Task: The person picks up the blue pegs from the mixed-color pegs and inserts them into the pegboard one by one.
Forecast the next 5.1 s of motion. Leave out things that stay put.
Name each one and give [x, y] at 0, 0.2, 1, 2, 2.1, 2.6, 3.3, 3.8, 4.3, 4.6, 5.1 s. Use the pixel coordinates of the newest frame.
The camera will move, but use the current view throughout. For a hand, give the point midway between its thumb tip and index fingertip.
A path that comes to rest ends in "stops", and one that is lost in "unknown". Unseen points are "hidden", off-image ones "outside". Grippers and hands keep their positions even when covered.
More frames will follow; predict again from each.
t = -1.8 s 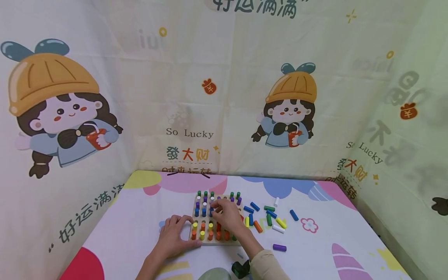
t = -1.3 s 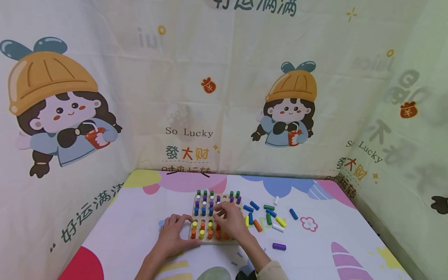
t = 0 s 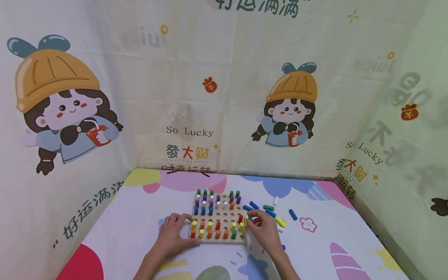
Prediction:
blue peg: [250, 218] [250, 218] [250, 217] [252, 215] [252, 215] [251, 215] [250, 214] [247, 212] [244, 209] [240, 208] [234, 207]
right hand: [246, 221] [250, 221] [250, 223] [254, 221] [254, 221] [254, 221] [252, 220] [250, 217] [246, 216] [242, 215] [236, 213]

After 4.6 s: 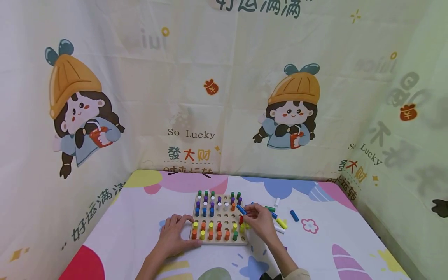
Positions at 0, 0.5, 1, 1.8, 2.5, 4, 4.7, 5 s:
blue peg: [242, 209] [235, 208] [228, 211] [222, 214] stops
right hand: [244, 216] [238, 215] [230, 217] [223, 216] [220, 212] [243, 214] [250, 213] [251, 211]

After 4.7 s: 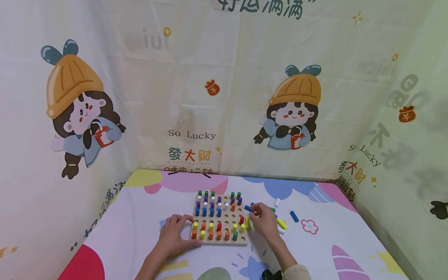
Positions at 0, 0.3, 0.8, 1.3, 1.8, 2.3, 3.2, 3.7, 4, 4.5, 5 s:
blue peg: [249, 208] [249, 208] [250, 209] [250, 209] [250, 211] [249, 213] [241, 212] [236, 214] [234, 217] [230, 216] [228, 215]
right hand: [251, 213] [251, 212] [252, 213] [252, 214] [252, 216] [253, 217] [244, 216] [238, 216] [236, 216] [231, 216] [228, 215]

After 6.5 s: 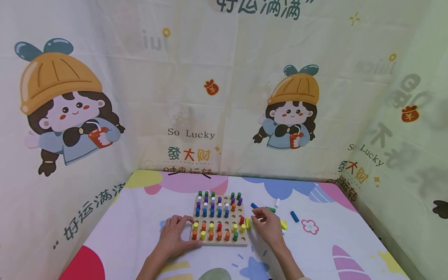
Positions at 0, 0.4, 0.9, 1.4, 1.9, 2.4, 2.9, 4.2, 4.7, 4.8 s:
blue peg: [272, 215] [272, 215] [272, 215] [272, 215] [273, 215] [272, 215] [272, 214] [262, 213] [256, 212] [254, 212]
right hand: [252, 217] [261, 218] [271, 218] [277, 218] [276, 219] [275, 219] [276, 219] [264, 218] [257, 218] [256, 217]

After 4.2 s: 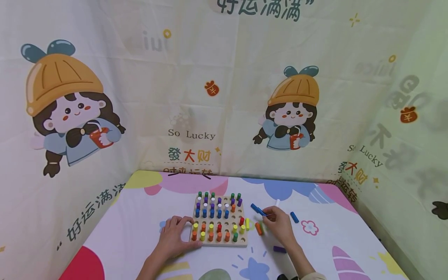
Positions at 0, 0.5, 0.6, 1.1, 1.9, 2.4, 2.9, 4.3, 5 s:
blue peg: [262, 213] [256, 212] [254, 212] [248, 212] [240, 211] [237, 213] stops
right hand: [264, 218] [257, 218] [256, 218] [251, 217] [243, 215] [238, 214] [236, 215] [252, 218] [259, 217]

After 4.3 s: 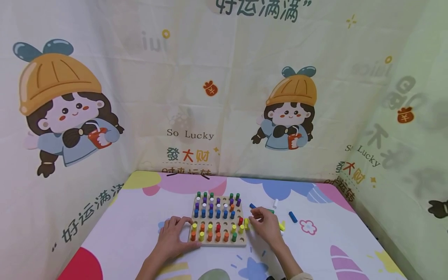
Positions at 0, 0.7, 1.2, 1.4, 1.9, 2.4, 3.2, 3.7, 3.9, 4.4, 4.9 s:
blue peg: [253, 206] [253, 206] [254, 208] [254, 208] [254, 208] [254, 209] [252, 213] [247, 216] [244, 217] [242, 215] [240, 214]
right hand: [250, 218] [257, 217] [258, 214] [258, 214] [257, 214] [258, 214] [255, 219] [250, 221] [248, 222] [245, 216] [242, 214]

